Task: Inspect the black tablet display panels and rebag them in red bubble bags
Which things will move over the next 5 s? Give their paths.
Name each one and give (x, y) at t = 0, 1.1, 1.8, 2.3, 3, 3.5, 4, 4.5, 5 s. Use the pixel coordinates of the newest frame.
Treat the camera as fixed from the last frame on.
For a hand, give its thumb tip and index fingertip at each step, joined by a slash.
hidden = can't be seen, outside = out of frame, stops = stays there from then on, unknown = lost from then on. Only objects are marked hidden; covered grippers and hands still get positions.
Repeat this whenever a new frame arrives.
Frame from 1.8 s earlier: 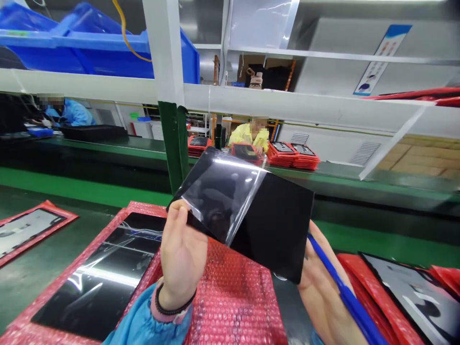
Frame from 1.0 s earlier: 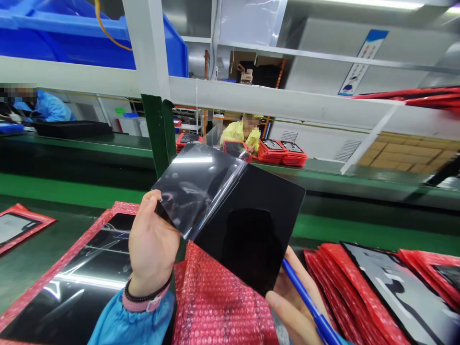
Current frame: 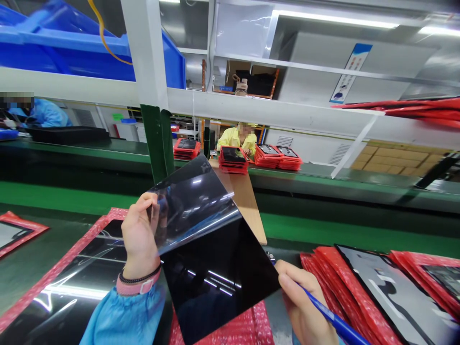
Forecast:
black tablet display panel with protective film: (208, 245) (228, 274) (249, 278) (269, 279) (262, 273) (258, 276) (256, 278) (256, 282) (260, 273)
blue pen: (323, 310) (300, 294) (337, 293) (340, 273) (322, 262) (326, 265) (323, 262) (320, 260) (327, 260)
left hand: (153, 200)/(152, 210) (180, 223)/(191, 229) (213, 246)/(201, 211) (237, 283)/(218, 223) (246, 287)/(243, 235) (220, 242)/(227, 214) (220, 233)/(221, 217) (215, 236)/(221, 208) (214, 236)/(220, 204)
right hand: (279, 275)/(270, 288) (255, 291)/(284, 242) (295, 276)/(305, 290) (306, 255)/(327, 265) (289, 241)/(306, 240) (290, 238)/(303, 238) unknown

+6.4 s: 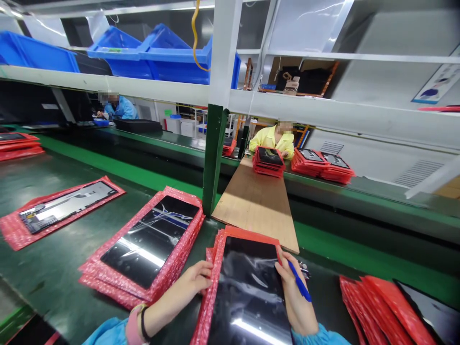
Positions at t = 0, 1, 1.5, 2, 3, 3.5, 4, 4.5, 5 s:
black tablet display panel with protective film: (250, 292) (252, 299) (154, 255) (154, 248) (154, 235) stops
red bubble bag: (241, 287) (250, 299) (153, 260) (155, 253) (158, 237) stops
black tablet display panel with protective film: hidden hidden (255, 312) (255, 312) (255, 312) (263, 317) (266, 328) (304, 268) (402, 327)
blue pen: (298, 280) (316, 306) (325, 284) (336, 302) (341, 329) (348, 325) (312, 319) (313, 319) outside
left hand: (212, 282)/(215, 269) (238, 271)/(237, 254) (159, 223)/(162, 216) unknown
right hand: (280, 260)/(284, 253) (299, 268)/(302, 263) (302, 261)/(301, 259) (315, 269)/(319, 267) (316, 275)/(302, 274) (319, 275)/(306, 273) (282, 294)/(285, 277) (292, 291)/(293, 270) (422, 328)/(325, 279)

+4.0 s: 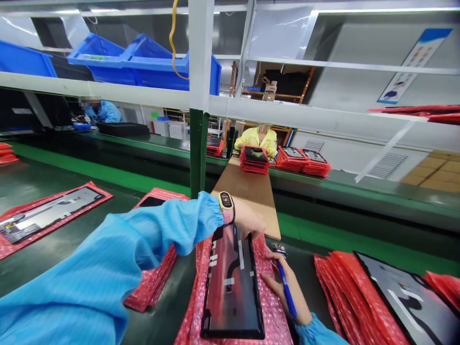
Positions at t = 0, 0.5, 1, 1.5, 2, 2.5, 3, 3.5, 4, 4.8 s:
black tablet display panel with protective film: (232, 278) (255, 229) (299, 248) (310, 217) (267, 200) (239, 185) (240, 202) (245, 208) (255, 223) (262, 218)
blue pen: (286, 288) (286, 288) (356, 297) (362, 288) (334, 266) (297, 256) (314, 268) (331, 278) (305, 272) (328, 281)
left hand: (275, 229)/(272, 228) (233, 209)/(234, 212) (239, 227)/(252, 226) (262, 227)/(265, 234) (219, 185)/(220, 185) (194, 186)/(196, 185) (194, 183)/(194, 186) (202, 184)/(202, 188) (217, 197)/(217, 205) (225, 210)/(224, 219)
right hand: (262, 272)/(265, 258) (270, 267)/(271, 251) (347, 270)/(288, 248) (354, 275)/(303, 243) (319, 234)/(292, 209) (267, 239)/(287, 210) (280, 239)/(275, 235) (288, 242)/(279, 249) (263, 257)/(271, 224) (275, 264)/(278, 265)

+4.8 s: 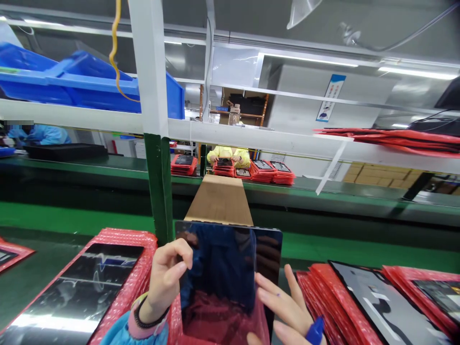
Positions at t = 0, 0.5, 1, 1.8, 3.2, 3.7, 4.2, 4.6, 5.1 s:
black tablet display panel with protective film: (230, 278) (269, 290) (266, 292) (253, 296) (249, 301) (247, 301) (251, 301) (256, 294) (255, 290)
blue pen: (315, 332) (367, 313) (323, 279) (311, 276) (316, 275) (316, 276) (316, 276) (318, 276) (322, 278)
left hand: (189, 259)/(189, 272) (219, 288)/(234, 283) (244, 320)/(203, 254) (215, 278)/(225, 237) (218, 240)/(216, 219) (219, 239)/(217, 219) (218, 239)/(217, 219) (221, 262)/(221, 220) (221, 265)/(224, 221)
right hand: (257, 318)/(260, 325) (293, 288)/(308, 309) (295, 261)/(312, 258) (275, 251)/(283, 242) (279, 254)/(287, 251) unknown

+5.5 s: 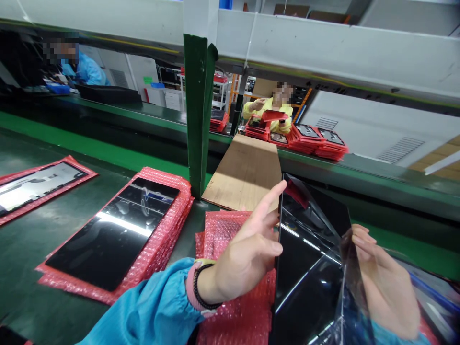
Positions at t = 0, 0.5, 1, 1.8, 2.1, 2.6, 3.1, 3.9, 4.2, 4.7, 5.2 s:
black tablet display panel with protective film: (316, 266) (324, 267) (325, 268) (326, 272) (321, 272) (290, 264) (289, 260) (297, 260) (288, 243) (273, 232) (270, 234)
blue pen: (425, 290) (437, 295) (439, 296) (433, 292) (417, 282) outside outside outside (325, 296) (302, 305) (295, 303)
left hand: (288, 254)/(288, 182) (302, 313)/(296, 187) (306, 314)/(293, 188) (306, 312)/(289, 187) (300, 313)/(285, 188) (262, 231)/(252, 183) (263, 235)/(252, 182) (268, 233)/(247, 178) (265, 231)/(238, 175) (262, 238)/(229, 172) (261, 240)/(227, 175)
right hand: (351, 241)/(369, 232) (361, 239)/(383, 230) (358, 239)/(380, 230) (356, 233)/(375, 227) (351, 232)/(371, 228) (449, 196)/(443, 193) (442, 166)/(424, 164) (343, 217)/(331, 223) (269, 248)/(265, 260) (265, 270)/(254, 271) (263, 270)/(253, 262)

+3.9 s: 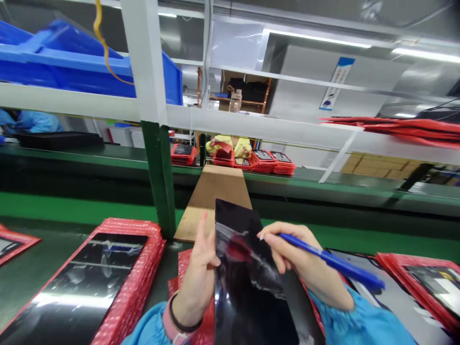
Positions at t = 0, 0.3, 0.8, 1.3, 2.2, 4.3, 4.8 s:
black tablet display panel with protective film: (248, 276) (236, 263) (217, 257) (214, 259) (222, 262) hidden hidden
blue pen: (332, 260) (259, 298) (237, 310) (235, 311) (248, 313) hidden hidden
left hand: (222, 258)/(207, 212) (217, 258)/(196, 212) (211, 264)/(184, 214) (210, 267)/(181, 218) (216, 273)/(188, 218) outside unknown
right hand: (262, 232)/(259, 238) (220, 272)/(220, 284) (215, 293)/(205, 296) (216, 293)/(206, 288) (214, 287)/(234, 281) unknown

